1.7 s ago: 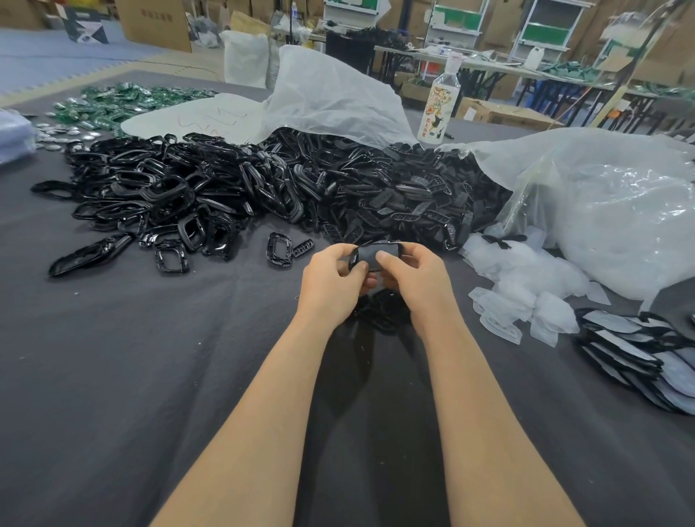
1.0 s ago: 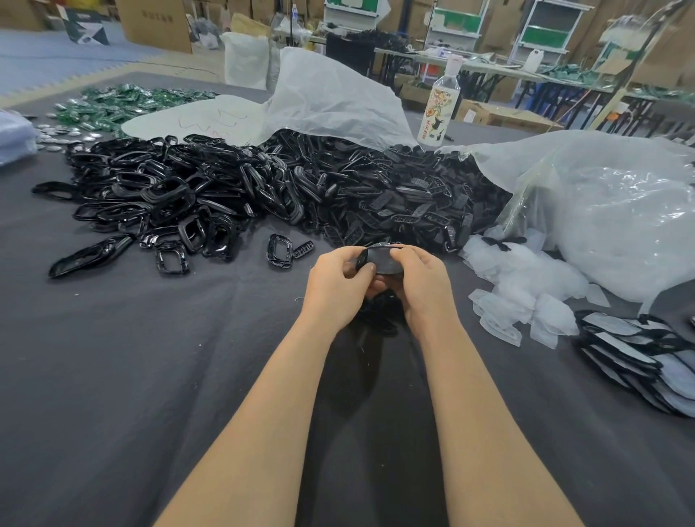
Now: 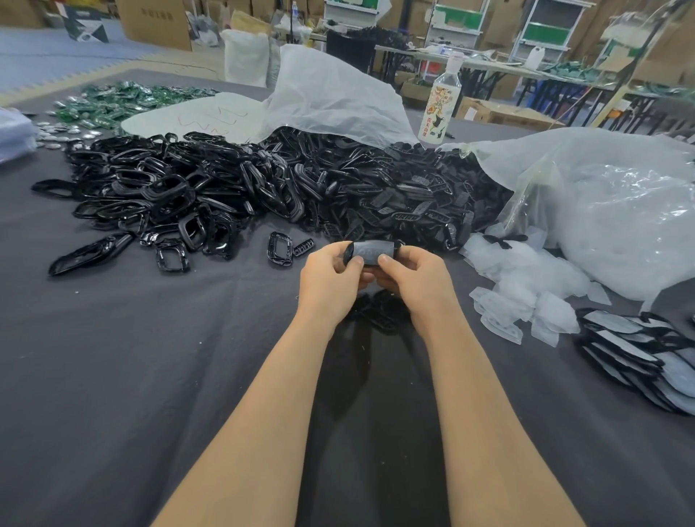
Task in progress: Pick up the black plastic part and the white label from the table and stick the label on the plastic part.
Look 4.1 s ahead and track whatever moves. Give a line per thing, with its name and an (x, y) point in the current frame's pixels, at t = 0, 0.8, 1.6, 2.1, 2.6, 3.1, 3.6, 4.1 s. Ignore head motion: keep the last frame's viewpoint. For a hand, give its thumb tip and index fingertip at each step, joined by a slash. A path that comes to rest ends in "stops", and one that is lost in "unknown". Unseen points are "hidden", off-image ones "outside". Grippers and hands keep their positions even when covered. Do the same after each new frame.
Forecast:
left hand: (353, 260)/(364, 248) (355, 252)/(360, 250) (357, 251)/(365, 250) (364, 252)/(370, 251) (368, 256)/(377, 252) (361, 253)/(371, 254) (359, 252)/(366, 251) (360, 260)/(370, 246)
right hand: (380, 258)/(374, 250) (383, 257)/(372, 258) (391, 248)/(381, 250) (391, 251)/(384, 249) (381, 254)/(375, 252) (394, 249)/(386, 248) (389, 251)/(384, 252) (385, 257)/(378, 252)

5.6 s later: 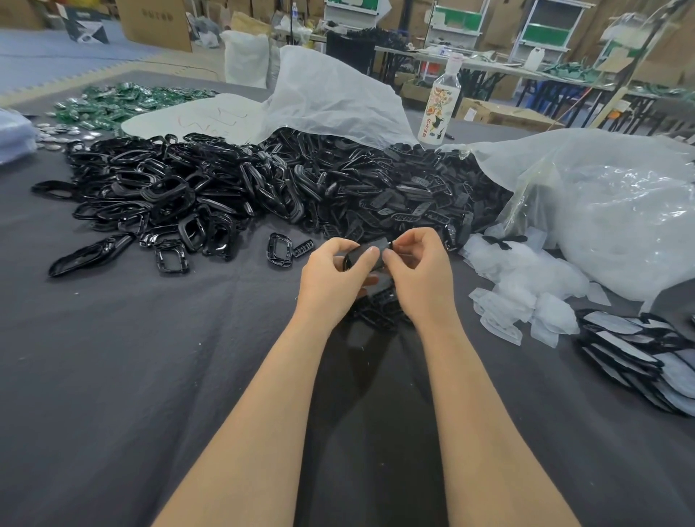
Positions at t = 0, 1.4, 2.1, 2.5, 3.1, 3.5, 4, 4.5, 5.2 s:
black plastic part: (366, 253) (344, 250) (359, 249) (361, 254) (363, 259) (363, 258) (363, 259) (365, 262) (367, 263)
translucent white label: (366, 253) (344, 250) (360, 248) (362, 253) (363, 259) (363, 258) (362, 259) (366, 262) (371, 266)
left hand: (373, 248)/(367, 247) (354, 244)/(359, 238) (365, 245)/(374, 237) (368, 249)/(379, 242) (367, 259)/(377, 251) (370, 255)/(377, 254) (366, 255)/(373, 256) (366, 256)/(381, 257) (364, 256)/(366, 252)
right hand: (386, 250)/(396, 240) (361, 248)/(356, 243) (379, 238)/(374, 237) (381, 241)/(387, 242) (387, 247)/(373, 248) (379, 250)/(372, 250) (377, 253)/(369, 252) (377, 253)/(367, 250) (372, 257)/(368, 254)

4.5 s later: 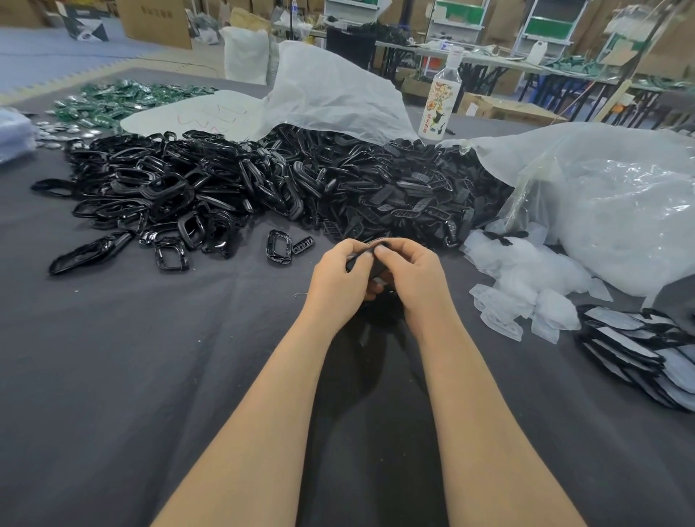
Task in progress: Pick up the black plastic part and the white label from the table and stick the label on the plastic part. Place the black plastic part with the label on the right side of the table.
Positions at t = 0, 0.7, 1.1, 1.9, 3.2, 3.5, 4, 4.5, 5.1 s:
black plastic part: (365, 259) (367, 260) (367, 258) (368, 254) (415, 252) (600, 292) hidden hidden hidden
translucent white label: (366, 259) (371, 263) (370, 259) (369, 254) (416, 254) (608, 295) hidden hidden hidden
glossy black plastic frame: (279, 247) (279, 247) (279, 247) (279, 247) (279, 247) (279, 247) (279, 247) (286, 242) (294, 237)
left hand: (366, 252)/(380, 253) (364, 252)/(365, 249) (357, 251)/(361, 247) (356, 254)/(357, 241) (404, 247)/(409, 235) (587, 280)/(577, 261) (611, 275)/(608, 266) (275, 231)/(275, 216) (275, 247)/(276, 244)
right hand: (377, 250)/(367, 247) (372, 253)/(368, 250) (380, 250)/(370, 249) (378, 253)/(376, 250) (429, 251)/(433, 246) (637, 297)/(627, 302) (641, 298)/(642, 299) (310, 249)/(299, 233) (309, 253)/(318, 248)

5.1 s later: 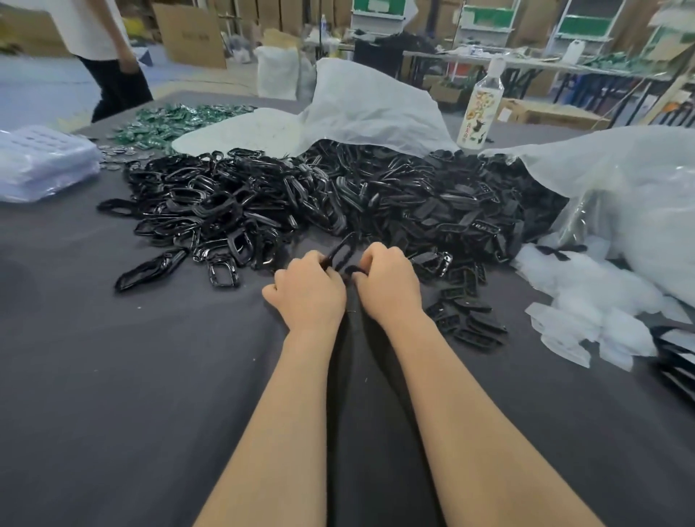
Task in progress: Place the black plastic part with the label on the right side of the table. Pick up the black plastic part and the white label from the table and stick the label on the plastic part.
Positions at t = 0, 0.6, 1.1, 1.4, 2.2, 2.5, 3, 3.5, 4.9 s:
glossy black plastic frame: (340, 252) (391, 260) (393, 258) (394, 257) (396, 257) (399, 258) (401, 256) (413, 259) (391, 257)
small black ribbed plastic insert: (354, 271) (409, 261) (442, 259) (417, 252) (436, 245) (433, 253) (432, 248) (433, 257) (394, 257)
left hand: (322, 262)/(322, 259) (387, 259)/(396, 265) (373, 262)/(383, 252) (373, 262)/(380, 249) (377, 260)/(378, 243) (381, 261)/(388, 245) (383, 260)/(390, 244) (400, 261)/(405, 247) (379, 258)/(380, 245)
right hand: (355, 268)/(363, 262) (422, 261)/(421, 250) (426, 261)/(432, 247) (421, 261)/(421, 250) (434, 265)/(440, 224) (431, 265)/(427, 232) (427, 257)/(437, 221) (426, 252)/(430, 251) (457, 276)/(469, 266)

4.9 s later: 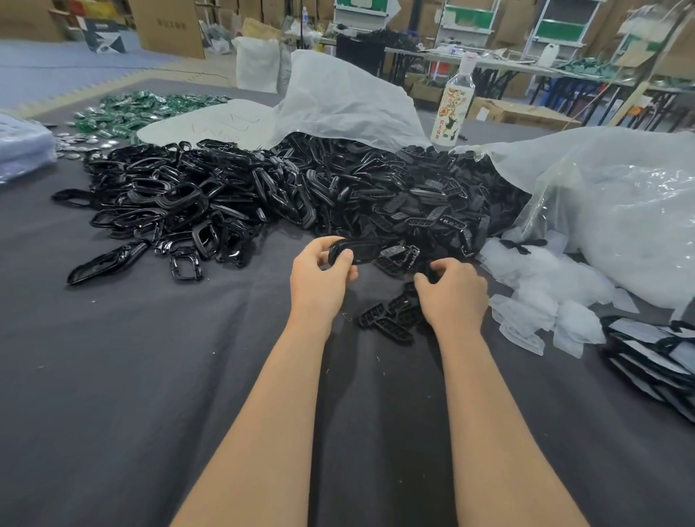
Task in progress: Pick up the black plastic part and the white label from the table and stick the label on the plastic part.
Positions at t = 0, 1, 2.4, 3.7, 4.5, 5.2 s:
glossy black plastic frame: (356, 251) (372, 246) (358, 252) (364, 252) (372, 252) (376, 256)
small black ribbed plastic insert: (359, 251) (375, 246) (361, 252) (366, 253) hidden hidden
translucent white label: hidden hidden (435, 267) (387, 237) (374, 251) (378, 255)
left hand: (344, 251)/(344, 239) (358, 250)/(361, 233) (343, 257)/(342, 240) (344, 257)/(351, 237) (362, 254)/(362, 240) (367, 258)/(368, 245)
right hand: (422, 269)/(435, 260) (466, 285)/(482, 274) (445, 248)/(446, 249) (403, 242)/(402, 237) (388, 251)/(390, 247) (391, 250)/(388, 248)

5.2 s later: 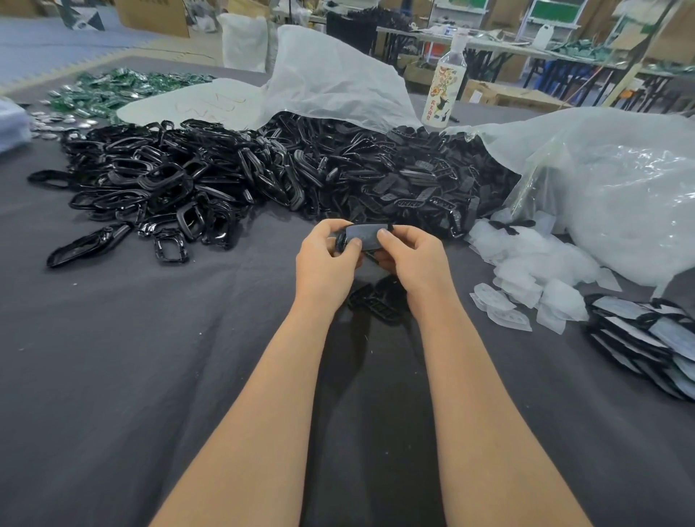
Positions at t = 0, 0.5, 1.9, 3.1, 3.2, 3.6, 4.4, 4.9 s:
glossy black plastic frame: (364, 237) (365, 238) (366, 241) (379, 242) (379, 243) (373, 244) (365, 245) (362, 243)
translucent white label: (366, 236) (367, 238) (368, 240) (377, 241) (379, 241) (377, 244) (368, 247) (366, 245)
left hand: (355, 239)/(356, 225) (356, 241)/(357, 228) (356, 245)/(357, 230) (371, 244)/(368, 235) (366, 235)/(367, 234) (361, 236)/(367, 235) (357, 236)/(357, 236) (358, 234)/(359, 231)
right hand: (380, 231)/(376, 229) (383, 231)/(377, 228) (378, 245)/(377, 236) (376, 238)/(376, 235) (375, 238)/(374, 234) (369, 241)/(365, 236) (374, 239)/(360, 234) (376, 234)/(368, 229)

